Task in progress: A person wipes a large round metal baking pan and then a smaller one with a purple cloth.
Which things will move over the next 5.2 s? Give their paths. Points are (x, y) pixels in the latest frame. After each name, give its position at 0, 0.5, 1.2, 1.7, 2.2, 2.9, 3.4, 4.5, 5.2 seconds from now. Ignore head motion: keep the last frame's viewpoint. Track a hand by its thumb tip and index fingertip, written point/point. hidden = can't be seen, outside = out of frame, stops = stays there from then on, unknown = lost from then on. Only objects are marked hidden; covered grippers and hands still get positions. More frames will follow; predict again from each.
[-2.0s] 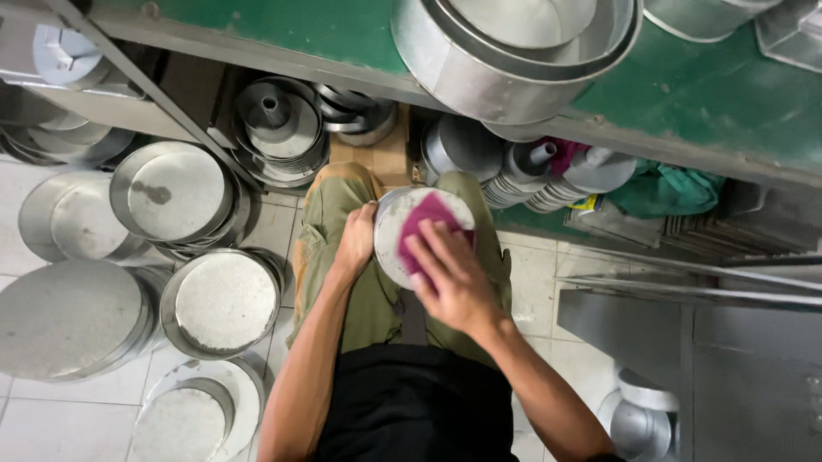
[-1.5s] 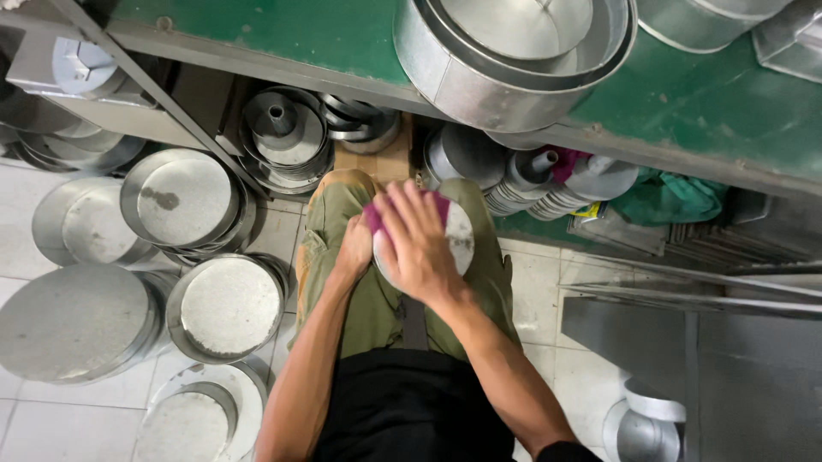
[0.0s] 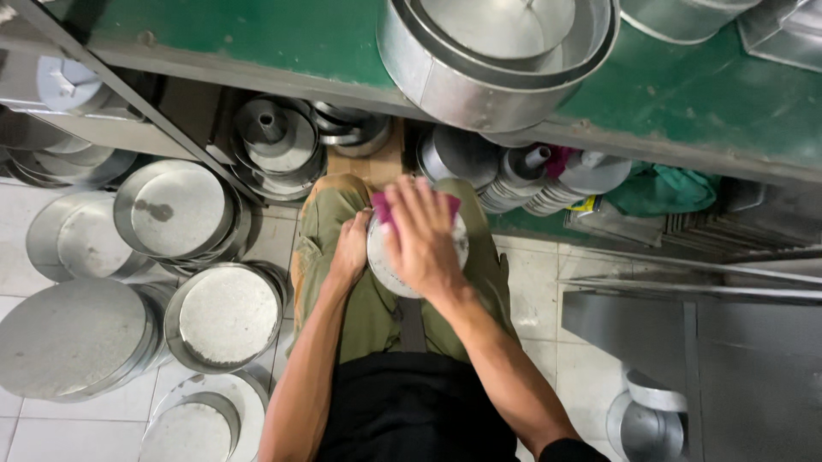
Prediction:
small round metal baking pan: (416, 248) (416, 244) (417, 245) (424, 247) (413, 245) (415, 246) (390, 262) (390, 269) (387, 275)
purple cloth: (411, 214) (439, 233) (441, 227) (390, 231) (427, 220) (439, 238) (410, 252) (418, 249) (412, 255)
left hand: (370, 206)/(380, 232) (375, 213)/(378, 240) (376, 214)/(379, 242) (380, 228)/(382, 216) (373, 216)/(377, 241) (375, 217)/(380, 243) (389, 245)/(389, 257) (340, 271)/(370, 266) (344, 271)/(366, 272)
right hand: (386, 230)/(387, 196) (434, 239)/(442, 201) (421, 271)/(419, 233) (365, 271)/(358, 232) (428, 217)/(432, 184) (442, 243)/(443, 208) (413, 251)/(403, 212) (415, 238)/(401, 206) (392, 254)/(380, 217)

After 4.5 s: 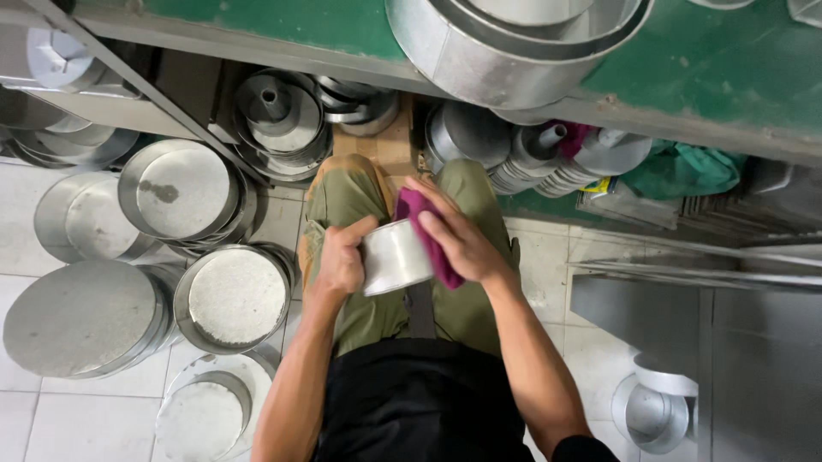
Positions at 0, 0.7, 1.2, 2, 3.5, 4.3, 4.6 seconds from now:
small round metal baking pan: (398, 255) (396, 261) (398, 257) (401, 255) (411, 237) (403, 241) (403, 232)
purple cloth: (428, 235) (422, 242) (437, 224) (438, 239) (434, 226) (423, 235) (446, 213)
left hand: (347, 257)/(377, 252) (351, 257)/(373, 258) (375, 248)/(381, 263) (352, 242)/(371, 250) (384, 216)/(385, 231) (385, 220)/(376, 238) (370, 216)/(365, 236)
right hand: (425, 224)/(410, 190) (401, 241)/(389, 202) (378, 258)/(371, 212) (437, 231)/(421, 212) (429, 219)/(420, 189) (411, 236)/(405, 198) (435, 201)/(430, 183)

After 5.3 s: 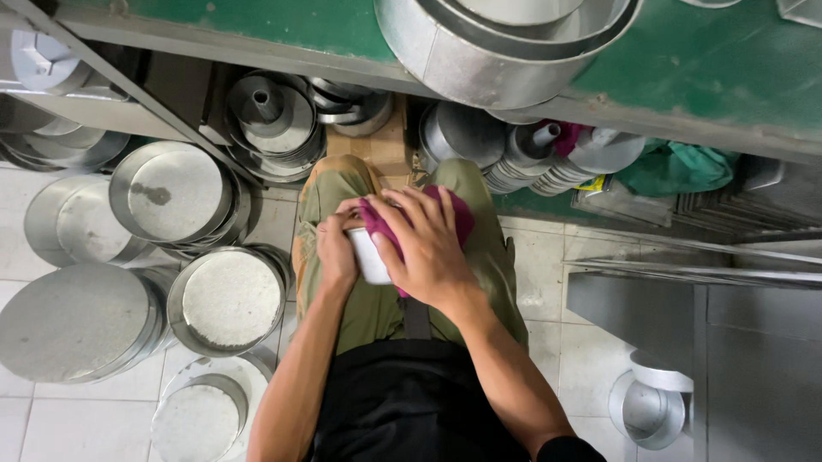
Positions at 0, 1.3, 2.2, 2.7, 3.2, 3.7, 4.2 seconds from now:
small round metal baking pan: (385, 252) (393, 244) (398, 235) stops
purple cloth: (415, 227) (409, 231) (427, 215) (421, 220) (441, 214) (421, 215) (452, 212)
left hand: (349, 220)/(376, 228) (373, 228)/(356, 246) (404, 233)/(380, 185) (397, 231)/(387, 200) (393, 229)/(372, 183) (390, 229)/(376, 182) (375, 235)/(372, 186)
right hand: (376, 244)/(372, 204) (397, 231)/(396, 185) (419, 206)/(424, 179) (407, 212)/(396, 179) (438, 205)/(438, 169) (378, 236)/(366, 196) (447, 198)/(442, 174)

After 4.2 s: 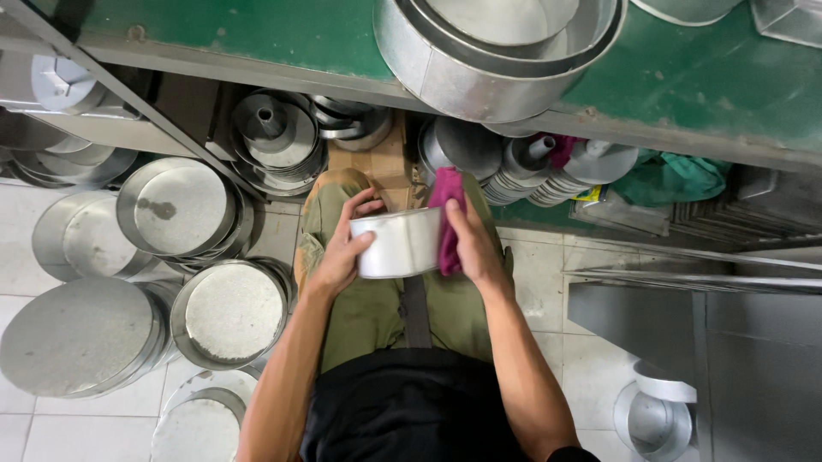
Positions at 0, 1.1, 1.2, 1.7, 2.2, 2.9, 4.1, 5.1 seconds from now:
small round metal baking pan: (398, 244) (403, 237) (401, 237) (430, 286) (455, 309) (509, 347) (423, 292) (411, 314)
purple cloth: (448, 218) (431, 228) (430, 228) (477, 260) (495, 303) (590, 344) (476, 321) (482, 346)
left hand: (374, 242)/(370, 195) (388, 253)/(376, 191) (409, 249)/(367, 187) (409, 303)/(386, 227) (468, 323)/(419, 236) (518, 408)/(460, 265) (447, 325)/(346, 203) (408, 323)/(346, 226)
right hand: (443, 205)/(438, 182) (415, 223)/(426, 218) (416, 224)/(424, 210) (481, 261)/(471, 229) (477, 293)/(498, 276) (587, 332)/(586, 310) (449, 314)/(470, 259) (465, 340)/(464, 289)

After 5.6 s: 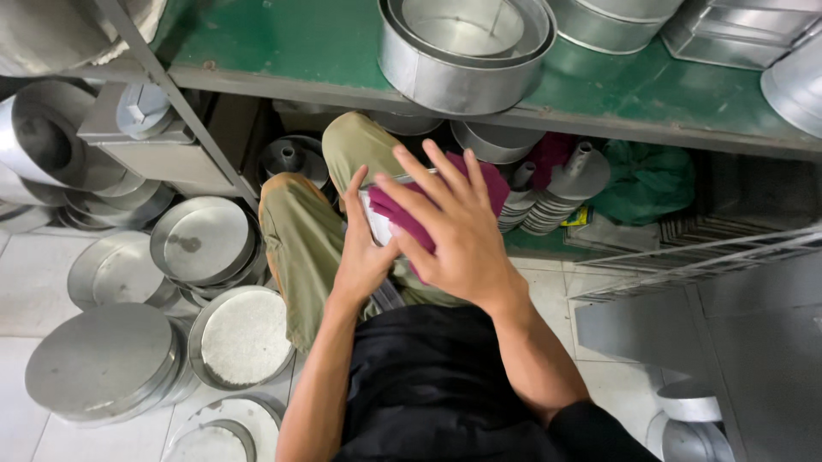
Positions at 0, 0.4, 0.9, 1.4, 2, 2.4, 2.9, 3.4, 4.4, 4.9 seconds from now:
small round metal baking pan: (408, 221) (414, 223) (429, 234) (405, 219) (419, 223) (408, 223) (408, 220) (410, 223) (408, 228) (414, 208)
purple cloth: (437, 205) (475, 219) (497, 244) (435, 210) (485, 198) (439, 232) (436, 229) (480, 204) (474, 207) (431, 227)
left hand: (412, 232)/(367, 175) (403, 238)/(366, 172) (410, 258)/(374, 174) (392, 229)/(353, 173) (406, 240)/(359, 178) (413, 239)/(360, 175) (414, 244)/(366, 184) (381, 243)/(356, 179) (367, 249)/(357, 181) (438, 265)/(355, 172)
right hand: (395, 235)/(379, 186) (483, 205)/(471, 162) (499, 235)/(491, 179) (432, 222)/(419, 164) (495, 187)/(482, 145) (445, 229)/(431, 174) (440, 216)/(424, 160) (497, 187)/(470, 148) (472, 187)/(448, 171) (403, 227)/(417, 209)

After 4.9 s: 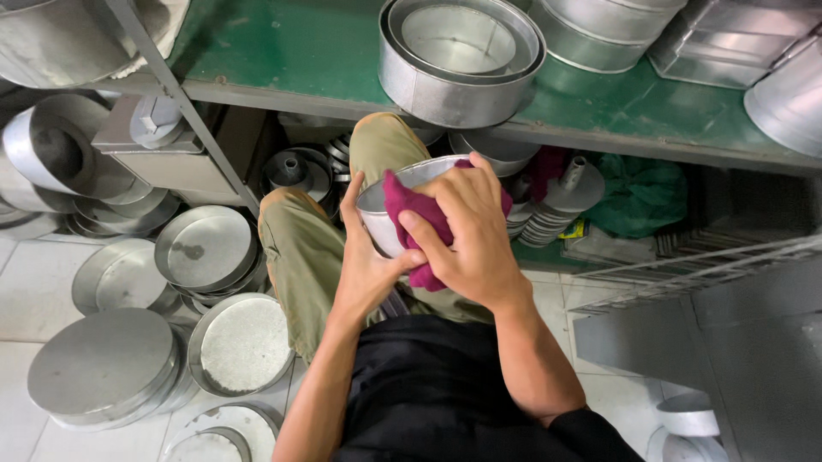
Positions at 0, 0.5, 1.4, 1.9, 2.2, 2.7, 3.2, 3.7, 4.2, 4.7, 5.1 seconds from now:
small round metal baking pan: (411, 208) (413, 218) (406, 225) (414, 222) (399, 219) (411, 212) (407, 223) (411, 218) (410, 224) (399, 222) (407, 224)
purple cloth: (426, 225) (476, 198) (466, 191) (461, 225) (456, 208) (434, 224) (480, 199) (474, 200) (453, 216) (462, 190) (427, 236)
left hand: (433, 262)/(356, 175) (387, 232)/(355, 175) (377, 248)/(354, 177) (393, 227)/(352, 173) (403, 234)/(339, 176) (420, 243)/(353, 170) (374, 243)/(356, 177) (384, 241)/(359, 177) (397, 239)/(356, 175) (373, 228)/(337, 174) (394, 231)/(357, 175)
right hand: (400, 224)/(413, 208) (487, 182)/(472, 149) (468, 195)/(466, 171) (455, 218)/(448, 183) (455, 203)/(458, 149) (408, 231)/(403, 174) (476, 194)/(470, 151) (467, 192)/(457, 142) (438, 207)/(452, 198) (458, 168)/(442, 154) (398, 242)/(395, 184)

